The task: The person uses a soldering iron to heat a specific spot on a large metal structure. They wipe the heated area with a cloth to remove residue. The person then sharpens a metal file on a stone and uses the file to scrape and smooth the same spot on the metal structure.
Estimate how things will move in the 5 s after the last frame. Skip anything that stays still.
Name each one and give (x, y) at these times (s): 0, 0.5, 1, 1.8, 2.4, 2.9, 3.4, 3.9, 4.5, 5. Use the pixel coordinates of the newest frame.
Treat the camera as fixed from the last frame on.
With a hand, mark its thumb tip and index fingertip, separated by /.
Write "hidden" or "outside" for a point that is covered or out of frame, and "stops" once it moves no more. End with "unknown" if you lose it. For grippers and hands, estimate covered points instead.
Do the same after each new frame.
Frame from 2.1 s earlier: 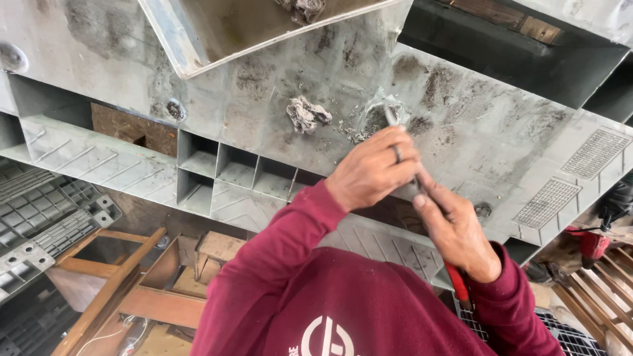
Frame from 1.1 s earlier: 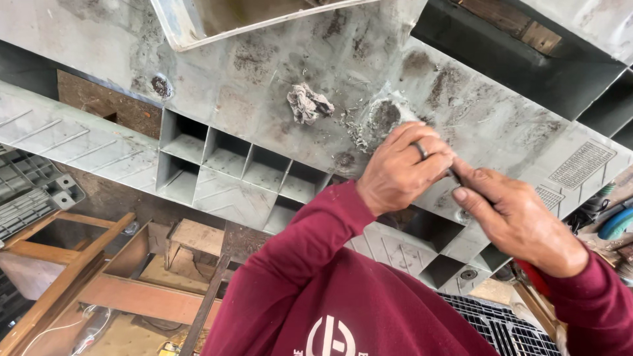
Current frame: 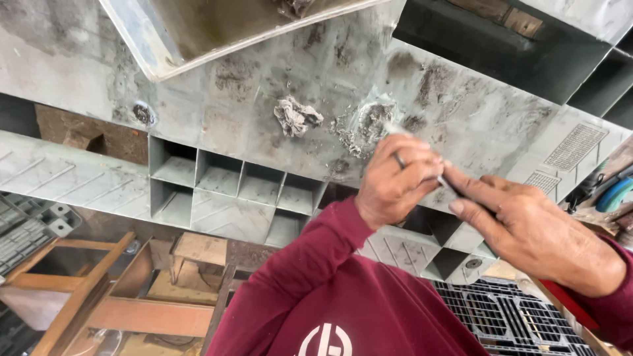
red-handled metal knife: (470, 203) (430, 216) (412, 231) (382, 216) (397, 210) (399, 210) (422, 207) (428, 199) (437, 193) (427, 201)
left hand: (435, 177)/(433, 168) (418, 187)/(421, 176) (394, 200)/(400, 191) (374, 200)/(380, 190) (389, 187)/(393, 179) (399, 185)/(404, 175) (407, 179)/(408, 172) (420, 171)/(423, 162) (419, 178)/(421, 166) (411, 176)/(412, 164)
right hand: (451, 206)/(445, 170) (424, 208)/(421, 175) (402, 225)/(402, 194) (372, 225)/(372, 193) (387, 217)/(387, 187) (395, 209)/(396, 178) (410, 206)/(406, 176) (427, 198)/(419, 169) (432, 200)/(424, 172) (427, 202)/(413, 172)

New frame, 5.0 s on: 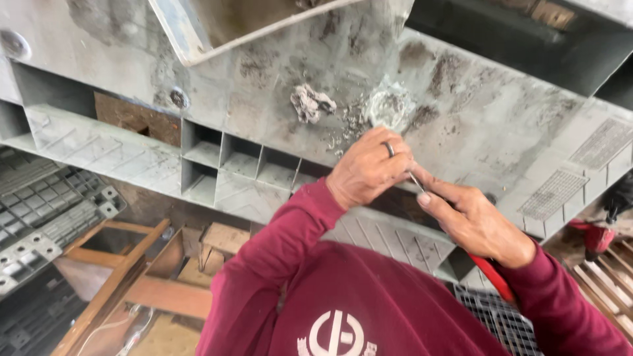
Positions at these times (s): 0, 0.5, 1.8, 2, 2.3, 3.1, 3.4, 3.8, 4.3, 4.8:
red-handled metal knife: (430, 200) (456, 177) (465, 189) (468, 211) (519, 240) (498, 181) (502, 143) (491, 139) (485, 144) (498, 139)
left hand: (414, 174)/(414, 161) (429, 165)/(426, 157) (375, 183)/(362, 109) (407, 197)/(388, 117) (412, 227)/(434, 199) (423, 189)/(436, 171) (422, 142)/(436, 153) (418, 113)/(434, 142) (416, 117)/(434, 149) (418, 116)/(437, 147)
right hand: (431, 201)/(420, 173) (451, 185)/(439, 158) (481, 200)/(451, 182) (465, 221)/(452, 185) (507, 250)/(492, 222) (461, 169)/(461, 144) (470, 142)/(468, 114) (454, 134)/(473, 126) (459, 139)/(472, 135) (462, 137)/(473, 134)

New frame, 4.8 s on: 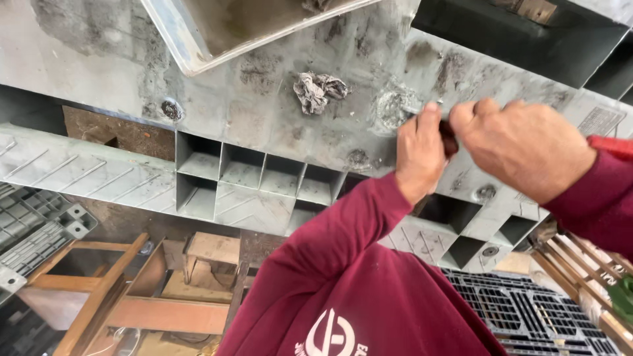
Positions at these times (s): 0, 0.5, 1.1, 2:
red-handled metal knife: (509, 131) (509, 131) (494, 145) (500, 156)
right hand: (473, 130)/(484, 127) (473, 128)/(480, 123) (450, 140)/(463, 131) (453, 143)/(462, 138)

